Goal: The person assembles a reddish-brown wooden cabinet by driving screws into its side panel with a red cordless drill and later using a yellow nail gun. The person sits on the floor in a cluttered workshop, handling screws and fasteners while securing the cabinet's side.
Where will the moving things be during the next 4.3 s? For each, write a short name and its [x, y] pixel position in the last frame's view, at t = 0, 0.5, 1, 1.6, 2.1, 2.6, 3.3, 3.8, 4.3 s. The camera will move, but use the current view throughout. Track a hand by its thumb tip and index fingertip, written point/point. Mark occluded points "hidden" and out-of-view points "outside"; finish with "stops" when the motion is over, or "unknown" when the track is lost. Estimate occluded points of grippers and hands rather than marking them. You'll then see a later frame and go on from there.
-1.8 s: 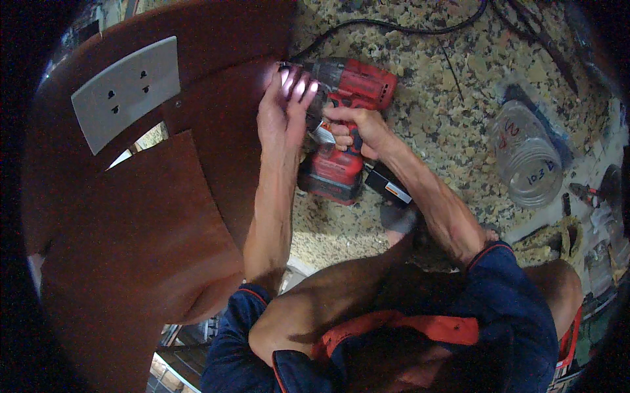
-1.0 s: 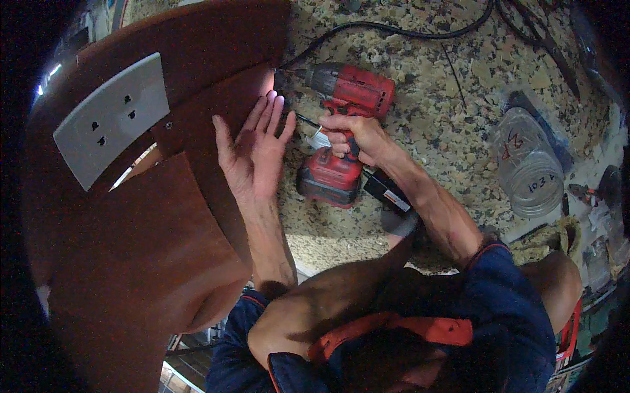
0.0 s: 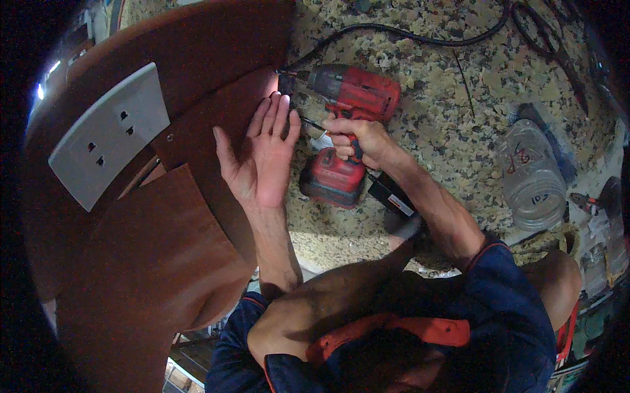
red cordless drill: [348, 125] [346, 124] [343, 121] [359, 135] [408, 190] [402, 192] [364, 227] [336, 294] [338, 274]
left hand: [211, 130]/[270, 98] [213, 131]/[269, 98] [222, 130]/[268, 97] [466, 267]/[493, 248] [510, 150]/[504, 145] [504, 127]/[502, 117] [527, 227]/[544, 214] [270, 285]/[268, 279] [294, 250]/[293, 248]
right hand: [326, 121]/[328, 124] [322, 120]/[329, 122] [321, 117]/[326, 120] [354, 112]/[340, 116] [388, 181]/[376, 201] [390, 190]/[386, 207] [361, 227]/[348, 231] [326, 288]/[320, 295] [328, 271]/[328, 272]

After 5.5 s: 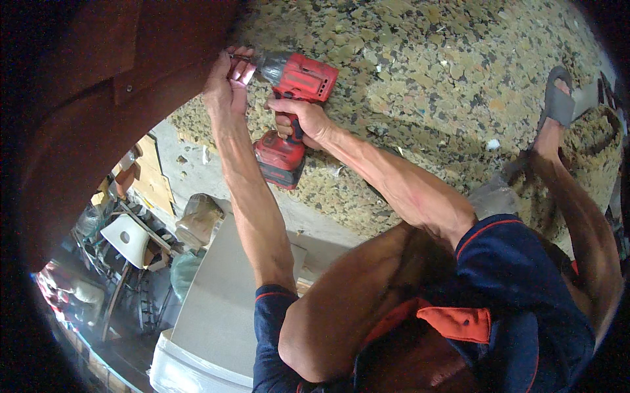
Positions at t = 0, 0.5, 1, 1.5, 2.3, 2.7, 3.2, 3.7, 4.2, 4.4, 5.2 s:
red cordless drill: [293, 113] [286, 111] [284, 108] [285, 110] [282, 104] [279, 101] [276, 104] [276, 103] [273, 105] [274, 104] [377, 80]
left hand: [225, 54]/[231, 49] [223, 52]/[230, 46] [222, 51]/[235, 44] [223, 50]/[237, 47] [221, 51]/[233, 48] [267, 61]/[267, 69] [295, 70]/[278, 73] [289, 67]/[274, 70] [290, 64]/[271, 74] [290, 62]/[268, 71] [241, 46]/[226, 41]
right hand: [270, 103]/[269, 105] [264, 102]/[263, 105] [264, 102]/[268, 104] [266, 101]/[269, 103] [264, 102]/[267, 105] [265, 104]/[264, 111] [276, 100]/[268, 104] [275, 98]/[270, 96] [272, 90]/[262, 92] [270, 88]/[262, 91] [357, 62]/[357, 67]

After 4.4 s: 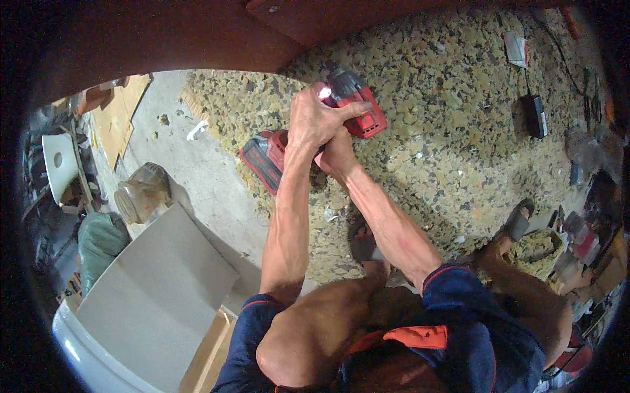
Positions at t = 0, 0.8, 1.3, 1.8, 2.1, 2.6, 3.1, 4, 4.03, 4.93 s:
red cordless drill: [323, 133] [437, 170] [586, 263] [551, 217] [542, 200] [550, 201] stops
black power adapter: [534, 116] [534, 116] [534, 116] [534, 116] [534, 116] [520, 104] [570, 98] hidden hidden hidden
left hand: [364, 108]/[330, 98] [329, 61]/[311, 44] [349, 73]/[352, 52] [567, 362]/[589, 336] unknown
right hand: [321, 114]/[307, 110] [429, 150]/[423, 152] [579, 260]/[581, 246] [545, 227]/[559, 210] [533, 207]/[548, 194] [525, 108]/[518, 121] [574, 97]/[570, 95] unknown

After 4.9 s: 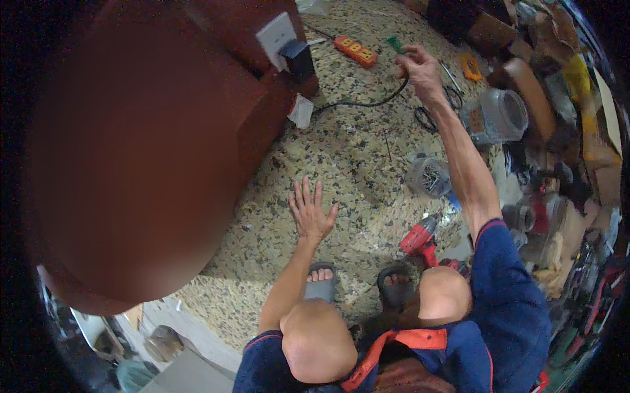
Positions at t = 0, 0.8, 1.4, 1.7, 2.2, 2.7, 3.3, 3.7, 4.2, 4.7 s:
green plug with black cord: [395, 44] [294, 40] [286, 41] [292, 42] stops
small clear jar of screws: [429, 177] [429, 177] [429, 177] [429, 177] [429, 177] [429, 177] [414, 174] [339, 208] [348, 209] [383, 186]
left hand: [335, 206]/[318, 181] [336, 204]/[319, 180] [337, 203]/[319, 180] [326, 200]/[313, 178] [474, 360]/[507, 332] [487, 314]/[506, 284] [404, 196]/[402, 184] [333, 235]/[336, 221] [201, 262]/[202, 254] [324, 238]/[322, 221]
right hand: [398, 58]/[397, 53] [308, 37]/[316, 41] [295, 44]/[304, 42] [362, 94]/[357, 78] [427, 269]/[438, 251] [418, 257]/[433, 239] [415, 259]/[431, 246] [420, 260]/[432, 249] [356, 221]/[354, 197] [393, 214]/[398, 202]

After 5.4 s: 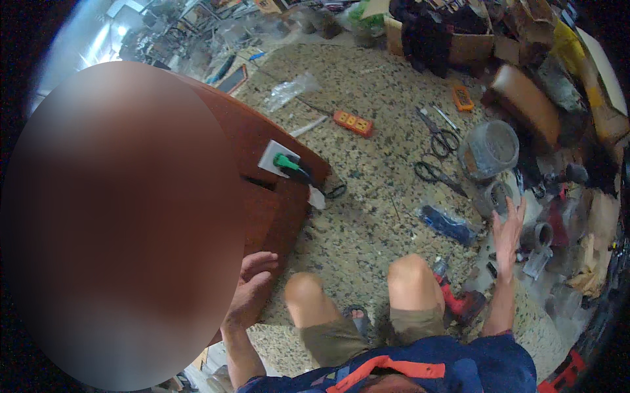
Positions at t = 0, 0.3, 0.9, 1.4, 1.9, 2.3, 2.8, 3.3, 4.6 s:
left hand: [267, 272]/[271, 253] [181, 201]/[179, 174] [223, 111]/[189, 75] [223, 136]/[198, 88] [226, 76]/[216, 92] [225, 72]/[232, 88] [210, 26]/[219, 33] [178, 54]/[184, 59] [200, 42]/[202, 54]
right hand: [494, 215]/[502, 203] [409, 226]/[414, 204] [399, 260]/[408, 256] [513, 344]/[510, 351] [575, 83]/[560, 102] outside outside outside [230, 50]/[233, 49]

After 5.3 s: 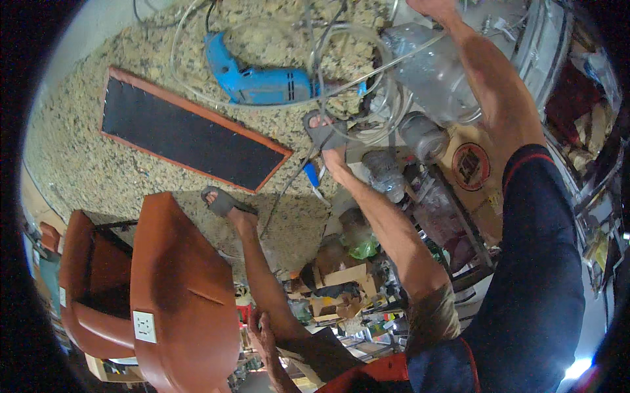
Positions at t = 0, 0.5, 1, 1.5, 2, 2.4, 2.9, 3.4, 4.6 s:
yellow nail gun: [431, 20] [423, 47] [346, 220] [325, 222] [396, 196] [494, 160] [505, 187] [429, 261] [456, 253]
dark power cable: [321, 69] [306, 67] [310, 147] [345, 173] [236, 316] [408, 213] stops
translucent air hose: [359, 81] [359, 81] [359, 81] [359, 81] [359, 81] [359, 81] [359, 81] [394, 20] outside
left hand: [265, 314]/[260, 309] [293, 308]/[300, 285] [312, 286]/[285, 266] [313, 290]/[285, 274] [234, 344]/[240, 342] [348, 201]/[329, 161] [430, 43]/[421, 35] [428, 31]/[424, 11] unknown
right hand: outside [439, 93]/[435, 50] [353, 288]/[345, 270] [360, 254]/[357, 237] [400, 203]/[395, 193] [484, 178]/[484, 175] [501, 201]/[500, 196] [428, 274]/[435, 266] [448, 274]/[450, 273]

